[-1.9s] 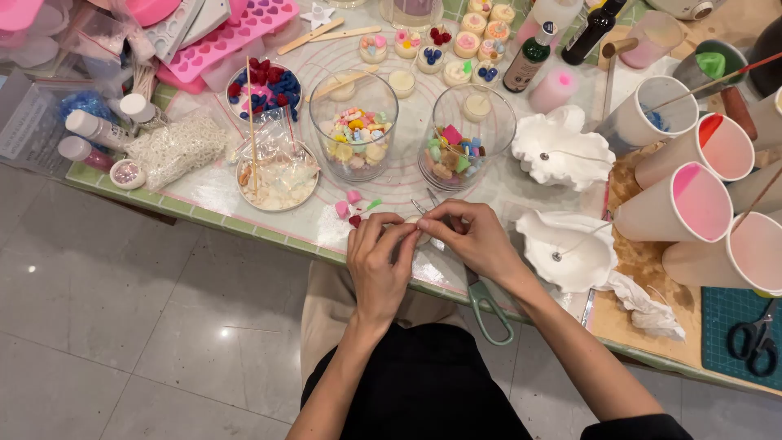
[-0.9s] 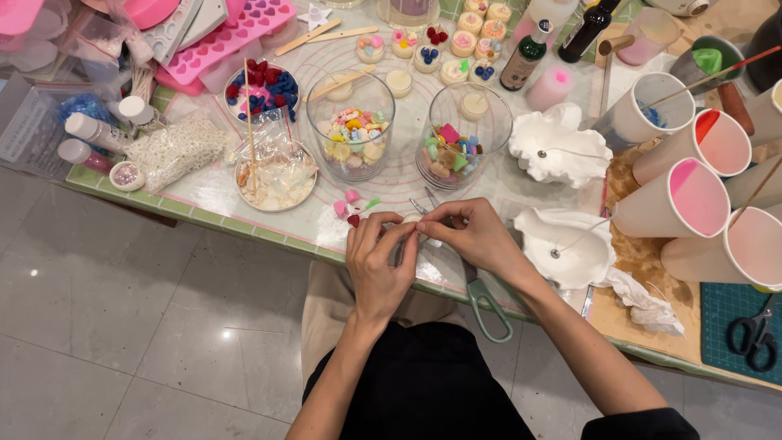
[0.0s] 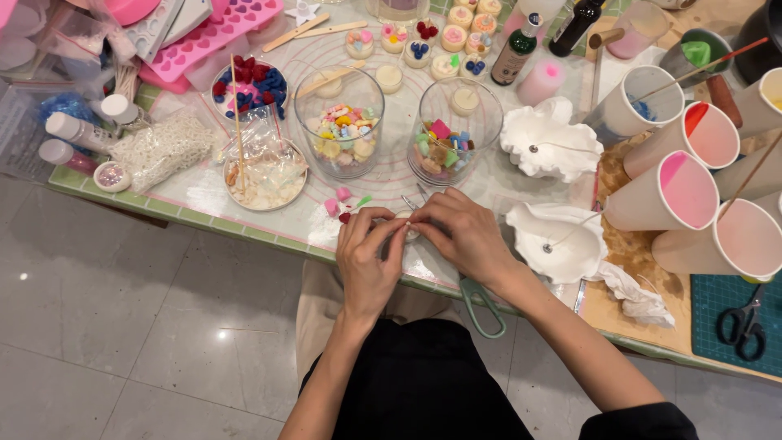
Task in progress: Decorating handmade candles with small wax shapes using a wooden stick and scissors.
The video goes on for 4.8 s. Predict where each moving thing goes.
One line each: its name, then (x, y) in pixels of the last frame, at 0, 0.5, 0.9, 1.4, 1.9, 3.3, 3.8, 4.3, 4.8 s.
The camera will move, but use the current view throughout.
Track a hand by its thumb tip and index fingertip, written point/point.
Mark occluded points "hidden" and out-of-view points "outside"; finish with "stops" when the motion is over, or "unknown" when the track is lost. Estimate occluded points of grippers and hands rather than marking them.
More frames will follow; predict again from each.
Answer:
tealight candle with small pale pink decoration: (406, 224) (408, 225) (407, 225) (408, 225) (408, 224) (408, 226) (411, 210) (436, 61) hidden
left hand: (406, 230)/(403, 221) (405, 229)/(402, 221) (405, 230)/(402, 221) (405, 230)/(402, 221) (405, 231)/(402, 221) (407, 245)/(399, 211) (415, 233)/(410, 163) (427, 74)/(441, 52) (437, 88)/(461, 51)
right hand: (417, 229)/(417, 221) (424, 227)/(411, 218) (424, 227)/(414, 217) (426, 231)/(413, 218) (423, 231)/(417, 219) (447, 226)/(438, 212) (437, 257)/(442, 246) (435, 252)/(440, 245) (432, 248)/(437, 242)

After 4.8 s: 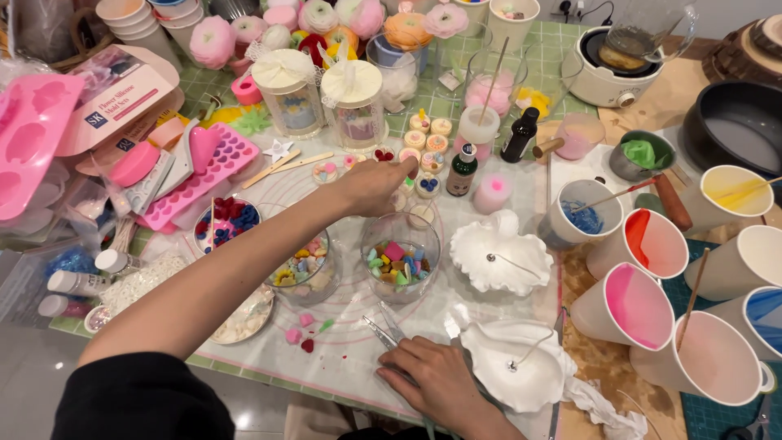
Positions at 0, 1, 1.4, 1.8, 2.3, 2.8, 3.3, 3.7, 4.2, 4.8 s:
flat wooden popsicle stick: (300, 204) (300, 204) (300, 204) (300, 204) (300, 204) (300, 204) (304, 202) (304, 199) (297, 189) (286, 177)
left hand: (392, 207)/(409, 174) (392, 197)/(400, 162) (339, 176)/(342, 135) (359, 217)/(362, 165) (340, 203)/(338, 146) (291, 226)/(277, 206) (284, 230)/(272, 215) (283, 222)/(274, 214) (273, 215)/(265, 208) (259, 206)/(252, 196)

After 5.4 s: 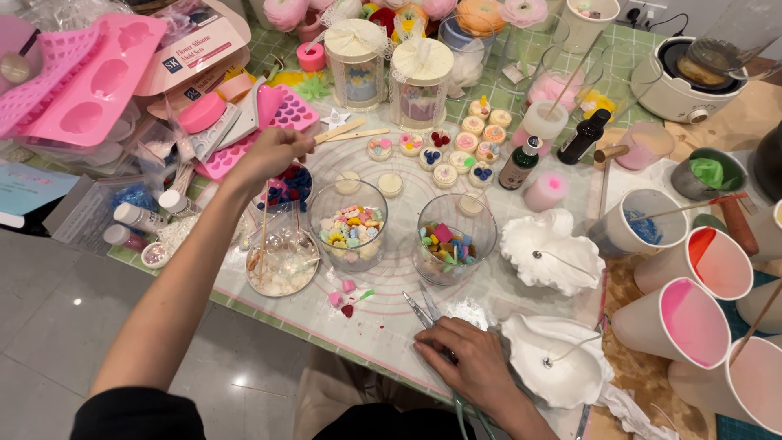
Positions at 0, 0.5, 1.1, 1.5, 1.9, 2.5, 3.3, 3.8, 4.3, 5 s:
plain white tealight candle: (348, 182) (348, 182) (293, 183) (335, 325) (399, 325) (400, 327) (403, 324) (400, 321) stops
flat wooden popsicle stick: (335, 132) (334, 164) stops
left hand: (312, 142)/(311, 155) (336, 195)/(339, 134) (303, 200)/(279, 130) (347, 346)/(324, 268) (418, 340)/(385, 285) (386, 341)/(379, 298) (328, 307)/(319, 293) (288, 300)/(271, 293) (234, 280)/(202, 250) (261, 264)/(232, 242)
right hand: (421, 348)/(423, 341) (420, 346)/(423, 340) (422, 348)/(424, 341) (418, 358)/(420, 338) (436, 350)/(435, 330) (433, 349)/(425, 326) (405, 344)/(416, 312) (403, 341)/(411, 306) stops

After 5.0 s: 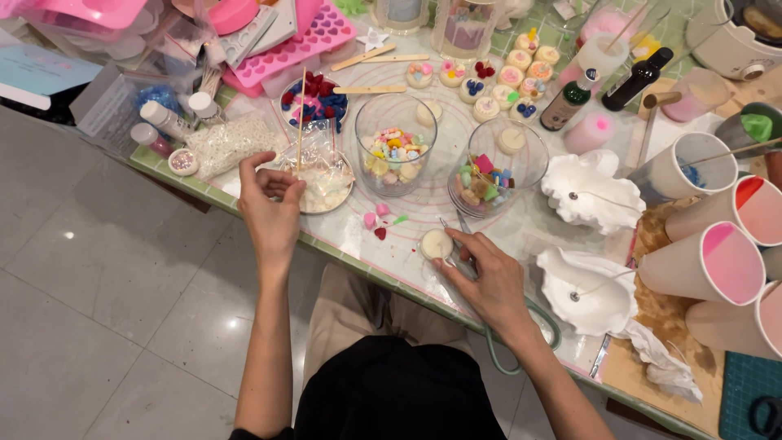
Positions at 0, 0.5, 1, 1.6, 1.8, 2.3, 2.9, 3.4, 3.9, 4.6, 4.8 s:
left hand: (301, 181)/(275, 154) (339, 208)/(322, 178) (422, 238)/(412, 209) (423, 236)/(413, 207) (424, 238)/(413, 207) (276, 178)/(247, 159) (279, 150)/(265, 132) (392, 163)/(404, 152) (398, 161)/(397, 150) (406, 158)/(410, 150) (408, 155)/(407, 146)

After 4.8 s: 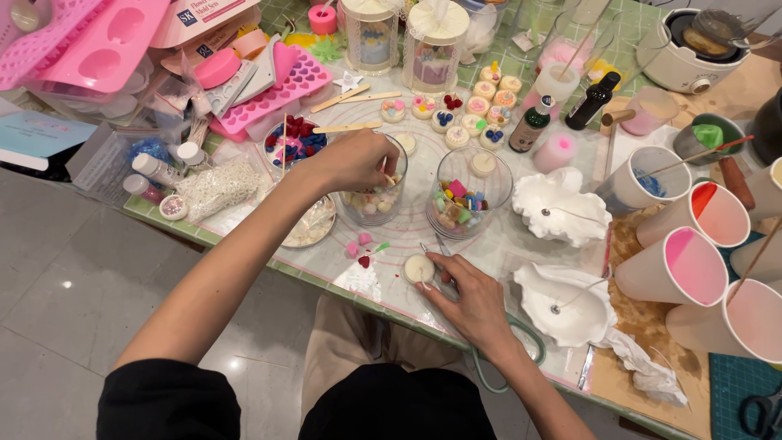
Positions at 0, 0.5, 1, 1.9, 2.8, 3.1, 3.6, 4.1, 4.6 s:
small cream wax shape: (391, 180) (376, 241) (378, 262) (388, 265) hidden hidden hidden hidden hidden
left hand: (383, 183)/(382, 175) (364, 234)/(374, 231) (362, 253)/(366, 243) (385, 270)/(385, 261) (351, 187)/(359, 189) (352, 185)/(360, 184) (350, 171)/(357, 163) (346, 174)/(354, 159) (400, 248)/(396, 248)

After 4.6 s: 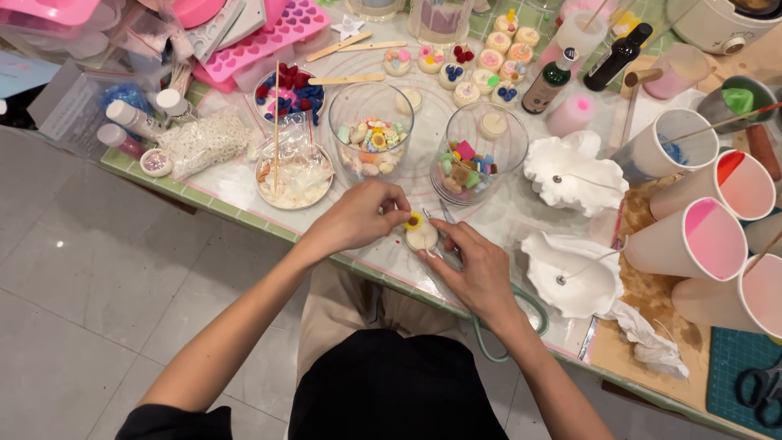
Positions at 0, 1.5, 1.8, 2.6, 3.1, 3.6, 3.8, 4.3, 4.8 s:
yellow wax sunflower: (413, 221) (412, 234) (402, 240) (415, 280) (416, 271) (420, 275) stops
long thin wooden skewer: (276, 127) (276, 127) (276, 127) (276, 127) (260, 142) (307, 201) (382, 237) (411, 231) (412, 227)
left hand: (407, 217)/(403, 217) (408, 227)/(401, 235) (397, 235)/(393, 244) (407, 273)/(408, 276) (276, 150)/(259, 155) (360, 236)/(362, 236) (410, 261)/(413, 257) (420, 265)/(424, 259) (420, 263)/(423, 259)
right hand: (424, 256)/(432, 221) (422, 256)/(432, 221) (425, 255)/(440, 213) (416, 298)/(419, 267) (415, 286)/(424, 262) (417, 291)/(423, 264) (420, 289)/(426, 264) stops

